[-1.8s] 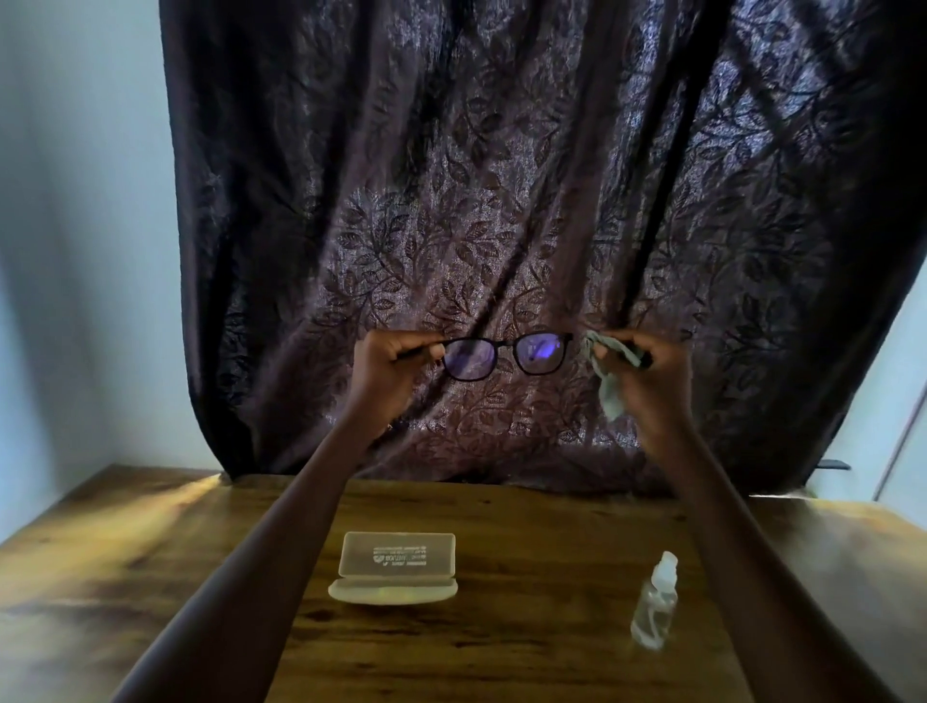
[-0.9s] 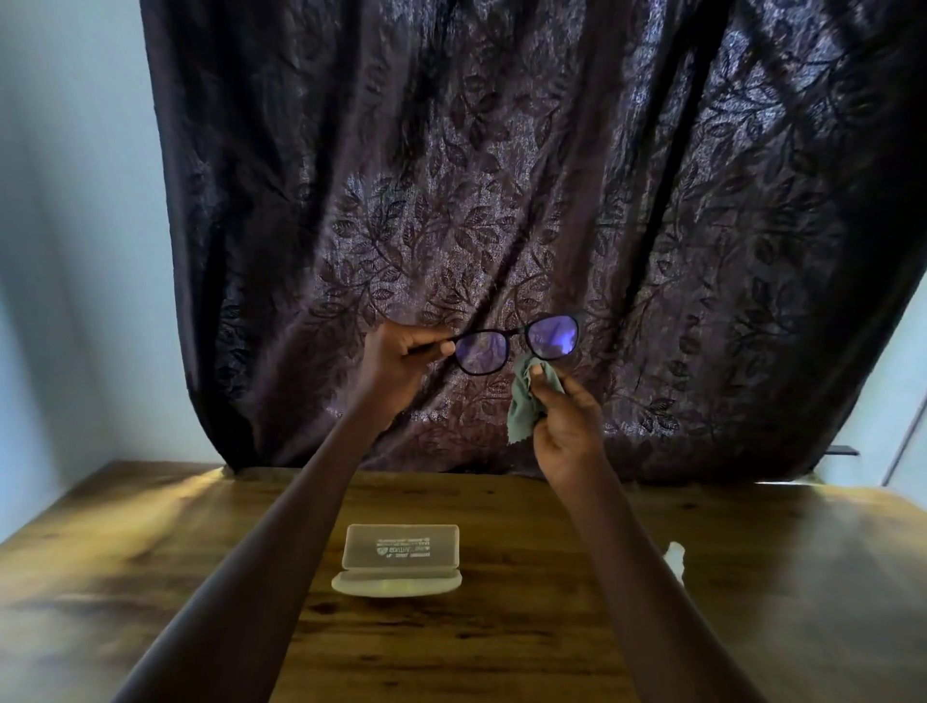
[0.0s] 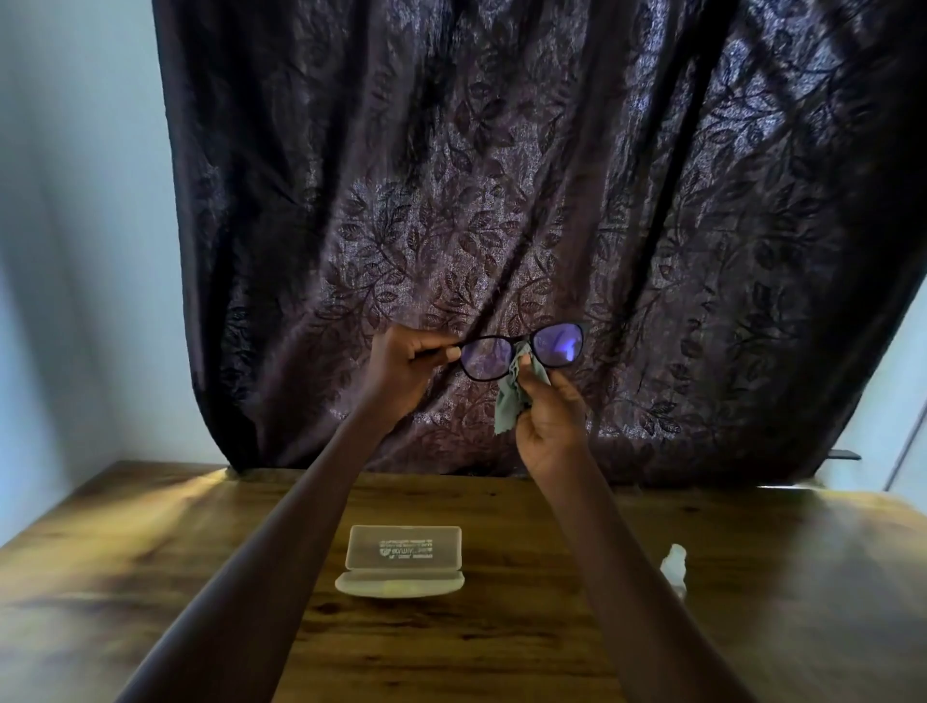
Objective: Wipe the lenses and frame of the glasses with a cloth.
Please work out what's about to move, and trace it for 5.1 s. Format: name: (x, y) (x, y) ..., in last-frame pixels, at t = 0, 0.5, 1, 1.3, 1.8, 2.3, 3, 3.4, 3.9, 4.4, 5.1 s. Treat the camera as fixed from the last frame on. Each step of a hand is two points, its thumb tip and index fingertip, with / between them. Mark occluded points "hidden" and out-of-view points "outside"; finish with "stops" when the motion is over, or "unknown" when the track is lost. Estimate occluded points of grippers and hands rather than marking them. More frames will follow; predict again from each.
black-framed glasses: (521, 345) (528, 345) (531, 347) (519, 345) (522, 346) (511, 346) (527, 346) (506, 352) (530, 355) (499, 349) (510, 342)
grey-green cleaning cloth: (511, 391) (480, 418) (455, 408) (495, 407) (470, 417) (477, 412) (448, 407) (493, 405) (447, 413) (505, 411) (514, 394)
left hand: (454, 349)/(450, 330) (459, 344)/(455, 327) (460, 348)/(458, 333) (450, 348)/(446, 330) (453, 349)/(447, 331) (441, 343)/(440, 324) (457, 342)/(451, 325) (439, 351)/(436, 331) (459, 349)/(457, 331) (430, 347)/(427, 330) (440, 347)/(435, 327)
right hand: (514, 360)/(518, 355) (479, 393)/(477, 388) (455, 384)/(452, 375) (501, 383)/(502, 373) (477, 388)/(477, 386) (481, 388)/(484, 381) (451, 380)/(452, 373) (496, 376)/(497, 370) (449, 383)/(450, 378) (509, 387)/(509, 380) (517, 371)/(517, 359)

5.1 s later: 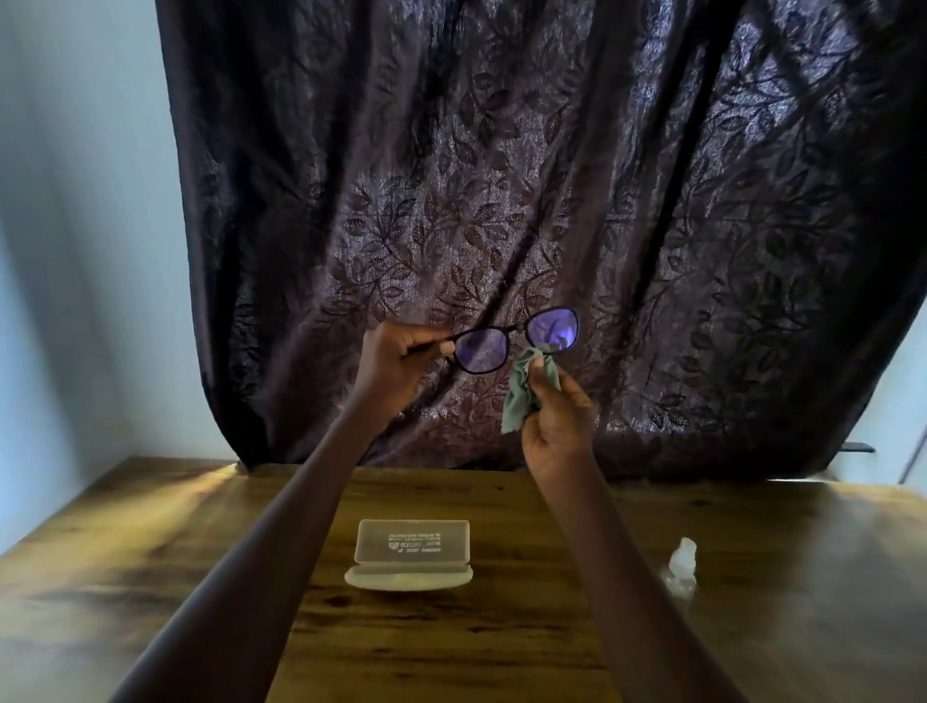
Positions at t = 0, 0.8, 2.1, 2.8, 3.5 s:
black-framed glasses: (517, 336) (503, 342) (491, 354) (515, 350) (524, 357)
grey-green cleaning cloth: (521, 388) (555, 377) (547, 406) (514, 388) (486, 407)
left hand: (446, 342)/(441, 322) (437, 345)/(434, 328) (423, 361)/(425, 343) (491, 337)/(469, 360) (464, 347)/(453, 365)
right hand: (525, 365)/(524, 353) (561, 351)/(560, 349) (552, 368)/(540, 369) (491, 391)/(511, 373) (484, 407)/(483, 383)

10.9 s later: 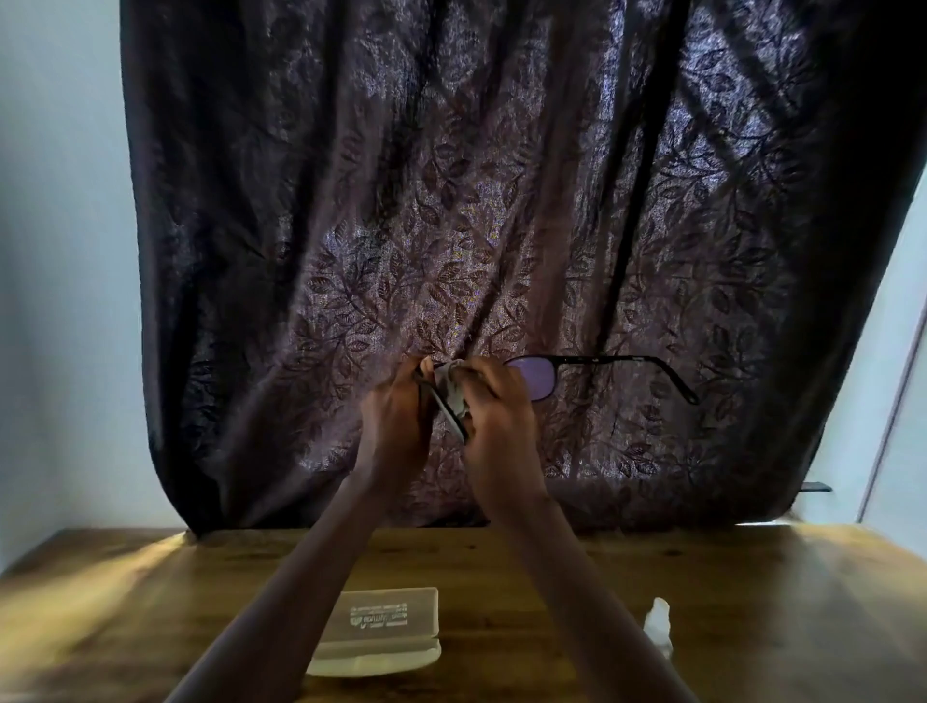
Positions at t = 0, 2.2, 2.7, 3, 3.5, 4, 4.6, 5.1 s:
black-framed glasses: (513, 371) (532, 387) (495, 383) (514, 386) (480, 380) (474, 374) stops
grey-green cleaning cloth: (453, 394) (461, 405) (467, 415) (449, 409) (535, 415) (520, 409) (531, 386) (528, 396)
left hand: (434, 378)/(427, 375) (433, 382)/(424, 392) (430, 389)/(425, 402) (436, 394)/(428, 373) (407, 362)/(410, 396) (397, 357)/(407, 384) (403, 359)/(408, 403) (405, 355)/(408, 398)
right hand: (466, 415)/(463, 379) (476, 417)/(468, 398) (476, 421)/(466, 405) (463, 426)/(448, 384) (529, 423)/(528, 387) (531, 430)/(526, 385) (543, 408)/(536, 370) (540, 417)/(531, 381)

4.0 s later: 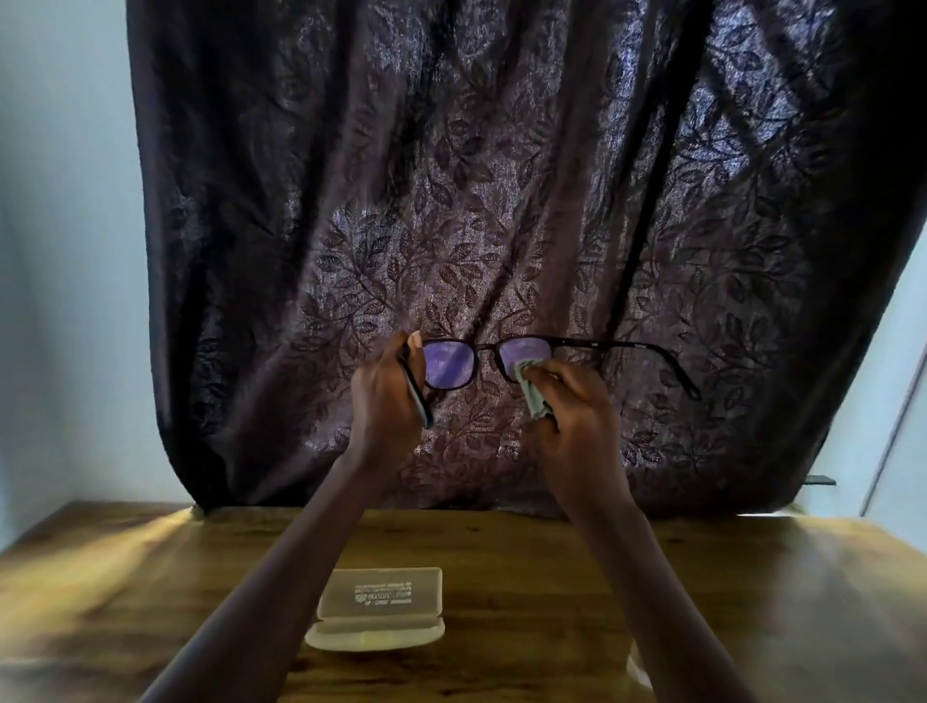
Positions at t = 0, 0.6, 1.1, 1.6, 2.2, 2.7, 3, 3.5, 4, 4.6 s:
grey-green cleaning cloth: (532, 393) (544, 370) (541, 380) (539, 397) (544, 375) (531, 387) (513, 352) (524, 351) (539, 359) (543, 357)
right hand: (542, 414)/(539, 369) (555, 393)/(549, 354) (552, 402)/(544, 365) (548, 419)/(539, 375) (548, 399)/(550, 360) (542, 417)/(534, 368) (537, 373)/(529, 332) (550, 384)/(538, 340) (549, 407)/(546, 351) (548, 397)/(537, 336)

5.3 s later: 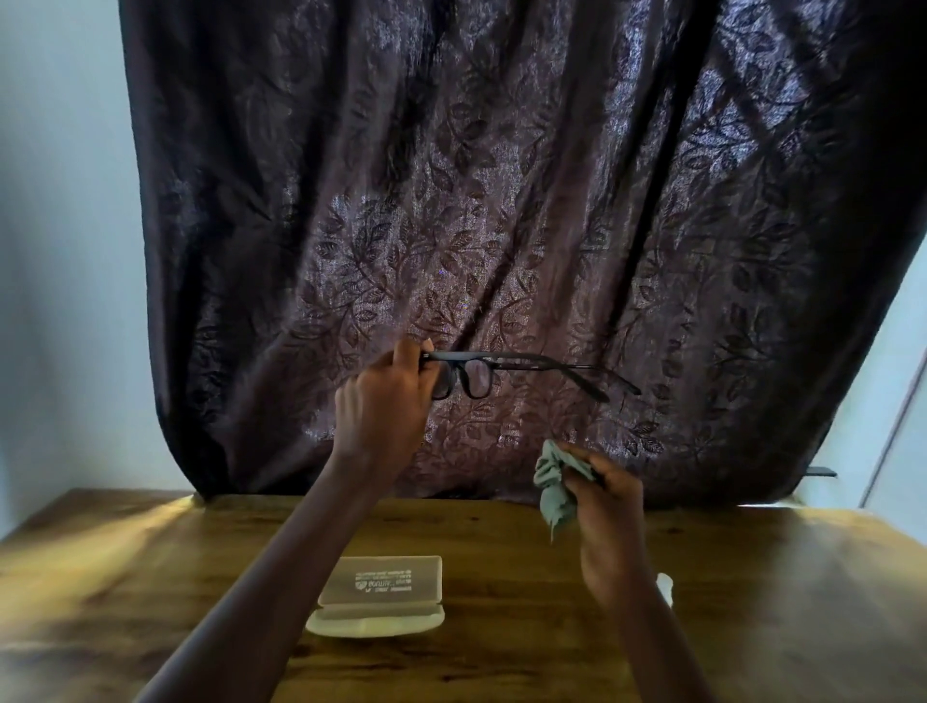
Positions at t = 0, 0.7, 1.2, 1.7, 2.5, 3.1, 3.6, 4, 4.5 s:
grey-green cleaning cloth: (558, 484) (479, 380) (570, 373) (493, 375) (509, 368) (477, 369) (577, 379) (514, 380) (494, 378)
left hand: (434, 358)/(414, 352) (445, 386)/(435, 395) (443, 378)/(417, 384) (450, 372)/(427, 386) (443, 367)/(423, 374) (449, 377)/(436, 376) (442, 378)/(419, 378) (446, 377)/(428, 381) (458, 387)/(436, 383)
right hand: (564, 474)/(550, 445) (483, 397)/(482, 364) (588, 379)/(574, 351) (506, 373)/(506, 348) (523, 368)/(521, 345) (490, 367)/(485, 348) (580, 389)/(577, 362) (526, 384)/(525, 359) (502, 378)/(500, 357)

